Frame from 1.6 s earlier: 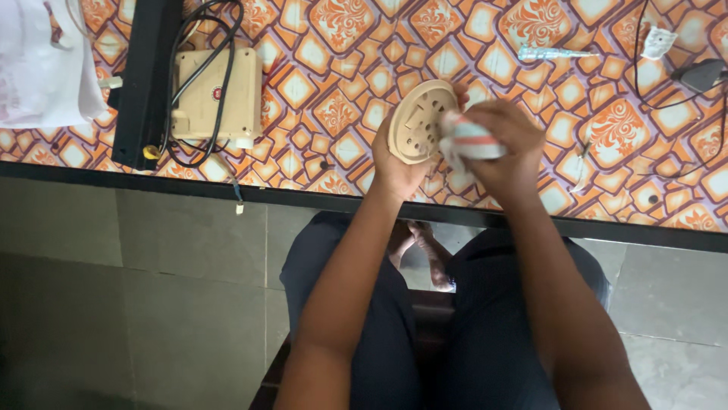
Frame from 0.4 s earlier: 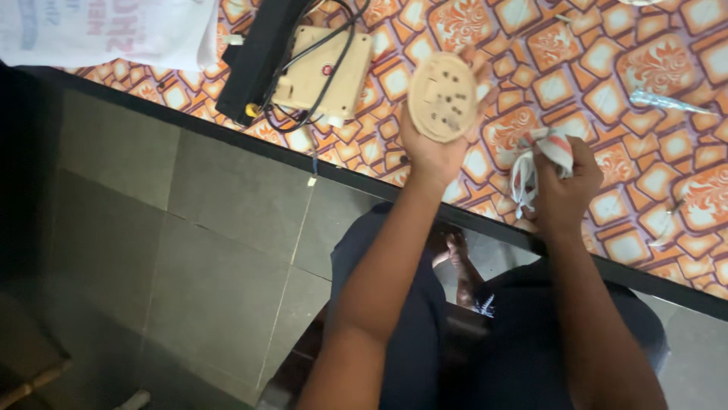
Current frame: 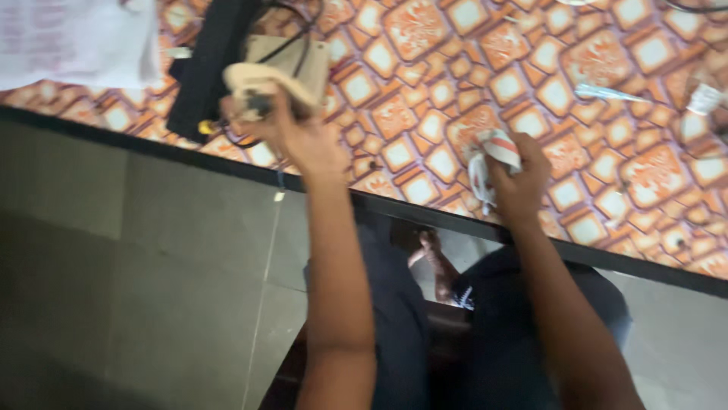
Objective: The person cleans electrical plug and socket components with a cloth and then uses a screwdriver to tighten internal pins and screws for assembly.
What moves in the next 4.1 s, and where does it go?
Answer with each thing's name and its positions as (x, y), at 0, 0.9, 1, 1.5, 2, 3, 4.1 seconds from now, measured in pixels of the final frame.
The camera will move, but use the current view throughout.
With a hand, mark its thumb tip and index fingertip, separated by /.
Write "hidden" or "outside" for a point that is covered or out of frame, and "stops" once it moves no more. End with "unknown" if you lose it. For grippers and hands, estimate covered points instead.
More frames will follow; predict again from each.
round beige socket plate: (268, 91) (282, 66) stops
white cloth with orange stripes: (491, 162) (574, 128) (565, 124) (581, 125) (529, 129) (563, 127) (562, 126)
blue translucent screwdriver: (610, 93) (610, 93) (604, 91) (512, 124) (518, 127) (531, 133) (536, 126)
left hand: (279, 100)/(237, 106) (362, 88)/(331, 50) (398, 102)/(390, 61) (487, 150)/(491, 126) (487, 132)/(489, 131) (492, 145)/(494, 132) (496, 141)/(499, 127)
right hand: (489, 152)/(495, 142) (573, 121)/(609, 80) (561, 126)/(587, 84) (594, 109)/(619, 88) (573, 119)/(549, 96) (596, 112)/(566, 105) (591, 116)/(567, 100)

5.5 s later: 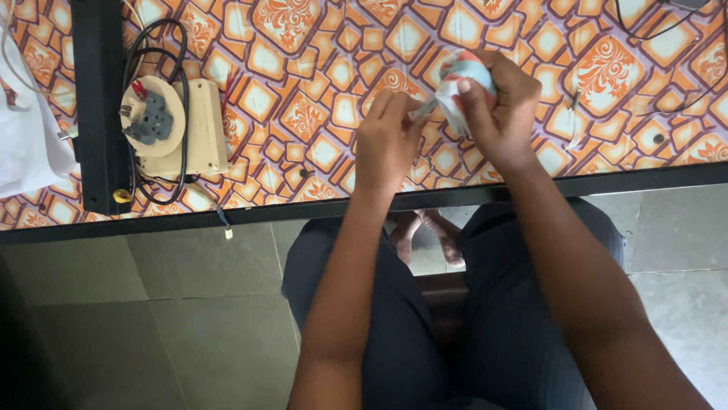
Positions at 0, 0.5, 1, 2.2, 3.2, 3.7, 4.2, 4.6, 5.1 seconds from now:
white cloth with orange stripes: (464, 85) (499, 65) (471, 86) (446, 86) (437, 98) stops
blue translucent screwdriver: (428, 108) (449, 75) (441, 103) (414, 81) (390, 96) stops
left hand: (431, 116)/(417, 108) (431, 110)/(424, 98) (442, 121)/(437, 101) (426, 102)/(420, 97) (395, 96)/(398, 84) (398, 93)/(401, 82) (404, 95)/(408, 81) (405, 97)/(408, 85) (407, 93)/(401, 84)
right hand: (461, 77)/(462, 63) (543, 47)/(518, 29) (484, 59)/(470, 58) (426, 101)/(428, 65) (420, 109)/(419, 71) (426, 104)/(420, 97) (440, 88)/(423, 79) (428, 96)/(426, 79) (429, 102)/(426, 78)

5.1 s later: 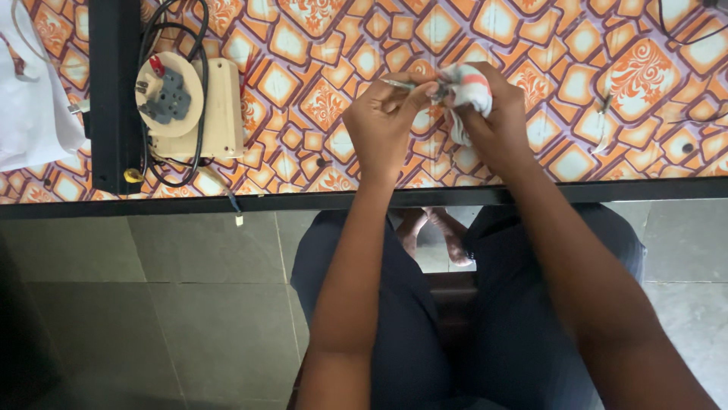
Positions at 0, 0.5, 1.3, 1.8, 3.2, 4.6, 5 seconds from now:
white cloth with orange stripes: (465, 93) (475, 88) (457, 93) (460, 98) (467, 80) (518, 58) (464, 79)
blue translucent screwdriver: (417, 88) (421, 82) (416, 87) (420, 87) (459, 69) (462, 70) (454, 75)
left hand: (430, 85)/(425, 76) (431, 84)/(432, 71) (431, 90)/(429, 82) (434, 93)/(435, 71) (450, 110)/(446, 89) (452, 101)/(449, 77) (443, 110)/(442, 87)
right hand: (452, 96)/(451, 71) (462, 87)/(462, 67) (450, 98)/(449, 68) (427, 133)/(436, 75) (448, 91)/(451, 66) (550, 35)/(501, 37) (450, 94)/(451, 67)

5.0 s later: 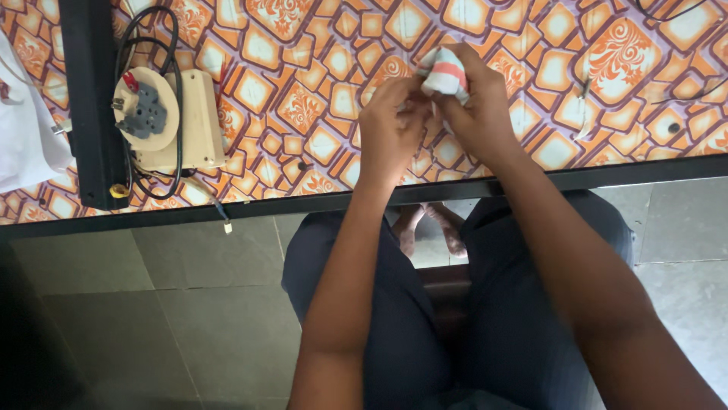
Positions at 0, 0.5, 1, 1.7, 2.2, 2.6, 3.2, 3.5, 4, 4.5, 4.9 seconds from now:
white cloth with orange stripes: (445, 74) (457, 65) (429, 88) (440, 100) (448, 97) (448, 94) (450, 93) (447, 98) (415, 132) (427, 112) (418, 73)
blue translucent screwdriver: (435, 71) (427, 76) (405, 48) (130, 129) (135, 127) (178, 104) (141, 125) (142, 128) (113, 142) stops
left hand: (426, 106)/(424, 83) (427, 98)/(408, 59) (412, 86)/(403, 59) (167, 137)/(140, 128) (164, 139)/(139, 131) (163, 130)/(144, 121) (154, 144)/(136, 135) (164, 145)/(138, 142) (343, 88)/(338, 70) (381, 86)/(373, 63) (353, 51)/(350, 20)
right hand: (432, 90)/(432, 63) (448, 64)/(452, 37) (416, 107)/(420, 66) (444, 88)/(451, 75) (455, 86)/(463, 74) (457, 81)/(462, 66) (457, 79)/(463, 67) (450, 81)/(457, 66) (412, 134)/(410, 109) (467, 75)/(468, 36) (489, 71)/(479, 18)

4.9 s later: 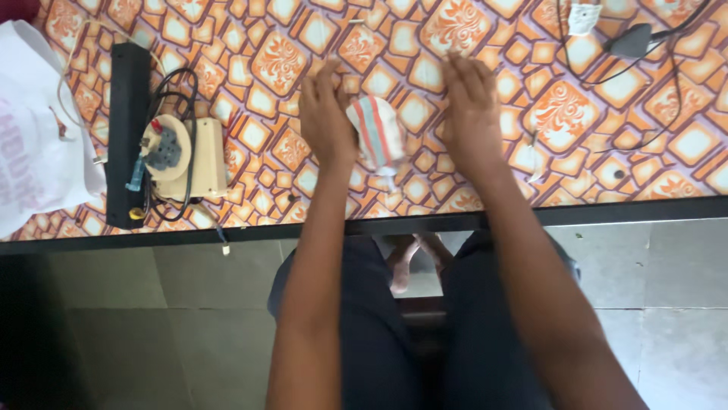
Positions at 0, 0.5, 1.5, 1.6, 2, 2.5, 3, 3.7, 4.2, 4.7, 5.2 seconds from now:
small metal pin: (357, 20) hidden hidden hidden hidden hidden hidden hidden hidden (327, 111) (284, 145)
left hand: (341, 88)/(337, 63) (352, 25)/(362, 9) outside outside outside (372, 51)/(366, 43) (361, 108)/(367, 96) (347, 84)/(368, 81) (339, 84)/(357, 69) (318, 102)/(326, 86) (272, 148)/(284, 143)
right hand: (458, 104)/(445, 60) (433, 94)/(418, 64) (429, 87)/(417, 75) (429, 92)/(418, 81) (427, 92)/(419, 84) (429, 81)/(431, 71) (420, 100)/(424, 82) (398, 97)/(382, 82) (384, 156)/(377, 110) (385, 149)/(387, 129) (396, 140)/(393, 124)

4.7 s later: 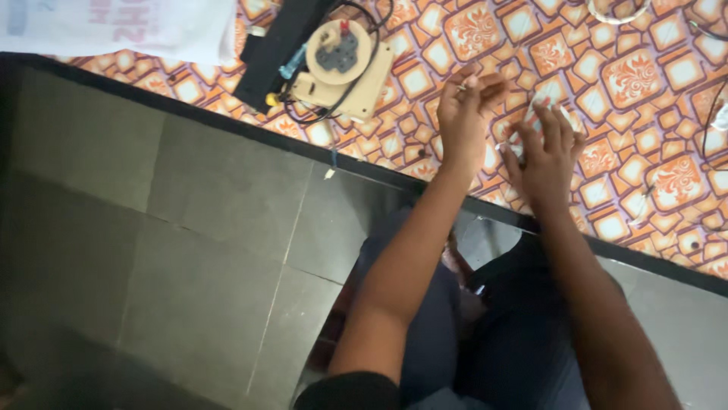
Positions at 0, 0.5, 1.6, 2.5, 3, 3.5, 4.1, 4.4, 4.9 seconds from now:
small metal pin: (462, 87) (392, 99) hidden hidden hidden hidden hidden hidden hidden
left hand: (472, 75)/(479, 65) (383, 95)/(396, 96) (324, 22)/(333, 16) (322, 13)/(329, 11) (316, 6)/outside (341, 51)/(340, 36) (368, 56)/(348, 23) (352, 22)/outside (506, 116)/(501, 87)
right hand: (500, 143)/(514, 126) (504, 140)/(512, 125) (503, 134)/(513, 119) (506, 135)/(517, 118) (506, 139)/(517, 122) (501, 134)/(513, 117) (498, 138)/(510, 115) (499, 136)/(514, 112) (496, 126)/(505, 101)

